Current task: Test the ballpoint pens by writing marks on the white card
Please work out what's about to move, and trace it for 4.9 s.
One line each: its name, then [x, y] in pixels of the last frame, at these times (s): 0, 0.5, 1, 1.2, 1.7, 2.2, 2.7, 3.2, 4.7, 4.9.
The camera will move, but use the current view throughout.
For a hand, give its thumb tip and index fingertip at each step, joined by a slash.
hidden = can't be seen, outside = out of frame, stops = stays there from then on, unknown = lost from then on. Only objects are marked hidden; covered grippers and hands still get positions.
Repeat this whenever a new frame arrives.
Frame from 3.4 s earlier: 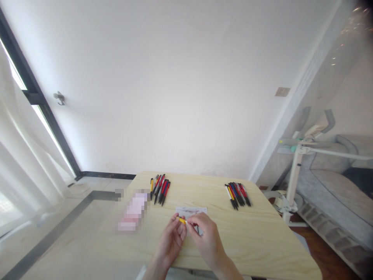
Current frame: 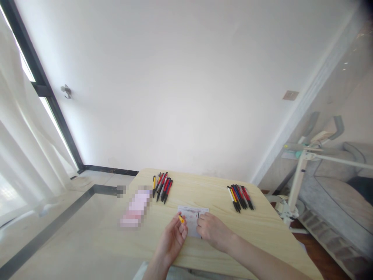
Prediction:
thin ink refill: [200, 226] hidden hidden hidden hidden [194, 235] [205, 236] [210, 233] [216, 233] [216, 234]
right hand: [200, 232]/[202, 234] [198, 230]/[200, 232] [196, 231]/[199, 234] [197, 231]/[199, 234] [197, 229]/[198, 232] [199, 236]/[198, 238] [207, 238]/[203, 239] [212, 235]/[208, 236] stops

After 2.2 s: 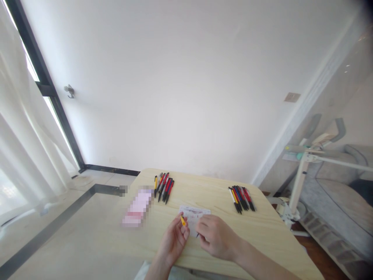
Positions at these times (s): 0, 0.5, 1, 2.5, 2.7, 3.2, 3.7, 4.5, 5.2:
thin ink refill: [198, 235] [207, 235] [212, 233] [214, 233] [215, 233] [214, 231] [204, 227] [203, 229] [200, 233]
right hand: [201, 236]/[200, 239] [210, 238]/[205, 239] [215, 236]/[211, 237] [215, 236]/[210, 234] [214, 236]/[209, 234] [213, 233]/[209, 232] [207, 231]/[203, 228] [205, 233]/[201, 231] [202, 237]/[198, 236]

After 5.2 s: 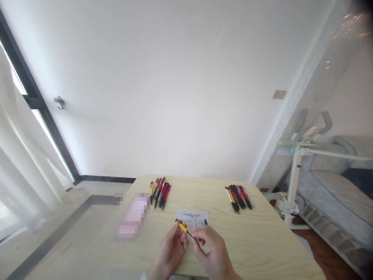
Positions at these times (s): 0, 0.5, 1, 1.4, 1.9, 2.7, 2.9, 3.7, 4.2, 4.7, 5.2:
thin ink refill: [194, 238] [195, 239] [195, 239] [196, 240] [196, 238] [197, 241] [197, 244] [196, 247] [191, 238] stops
left hand: [180, 225]/[182, 223] [180, 226]/[182, 224] [180, 226]/[182, 224] [181, 225]/[183, 223] [182, 226]/[183, 225] [186, 232]/[185, 229] [186, 230]/[186, 228] [189, 235]/[188, 232] [187, 232]/[186, 229] stops
right hand: [197, 241]/[192, 241] [197, 241]/[192, 241] [197, 241]/[192, 241] [196, 242]/[192, 243] [197, 239]/[193, 241] [195, 239]/[190, 239] [195, 240]/[189, 239] [196, 243]/[190, 241] [208, 235]/[203, 233] [209, 225]/[204, 223] [206, 228]/[202, 223]

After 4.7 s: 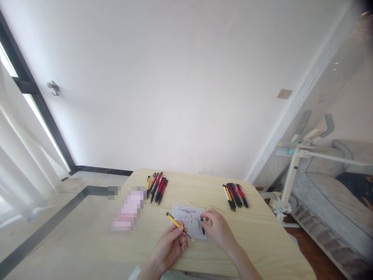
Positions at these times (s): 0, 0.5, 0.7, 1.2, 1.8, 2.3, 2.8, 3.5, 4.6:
right hand: [205, 222]/[200, 219] [202, 224]/[198, 220] [202, 224]/[198, 220] [202, 225]/[199, 220] [201, 225]/[197, 219] [201, 226]/[196, 219] [202, 225]/[198, 221] [203, 226]/[199, 223] [203, 231]/[202, 232]

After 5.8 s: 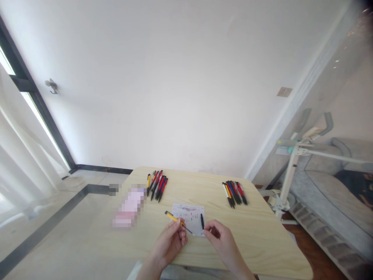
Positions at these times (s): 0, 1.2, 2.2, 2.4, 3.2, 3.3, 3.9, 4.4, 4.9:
small pen spring: [203, 231] [208, 231] [206, 231] [205, 231] [203, 232] [203, 232] [200, 233] [197, 232] [196, 232]

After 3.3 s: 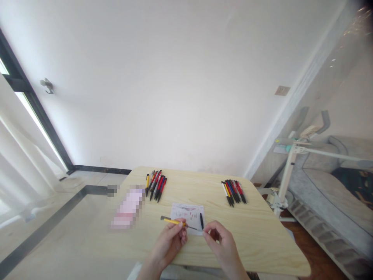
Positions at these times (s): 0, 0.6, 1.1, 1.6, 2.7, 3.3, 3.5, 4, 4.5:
small pen spring: [202, 231] [199, 232] [196, 231] [195, 231] [192, 228] stops
right hand: [205, 234]/[204, 235] [203, 235]/[201, 236] [200, 235]/[199, 236] [199, 234]/[198, 236] [196, 232]/[193, 233] [212, 225]/[211, 229] [213, 223]/[212, 231] [205, 226]/[206, 228] [204, 226]/[205, 229]

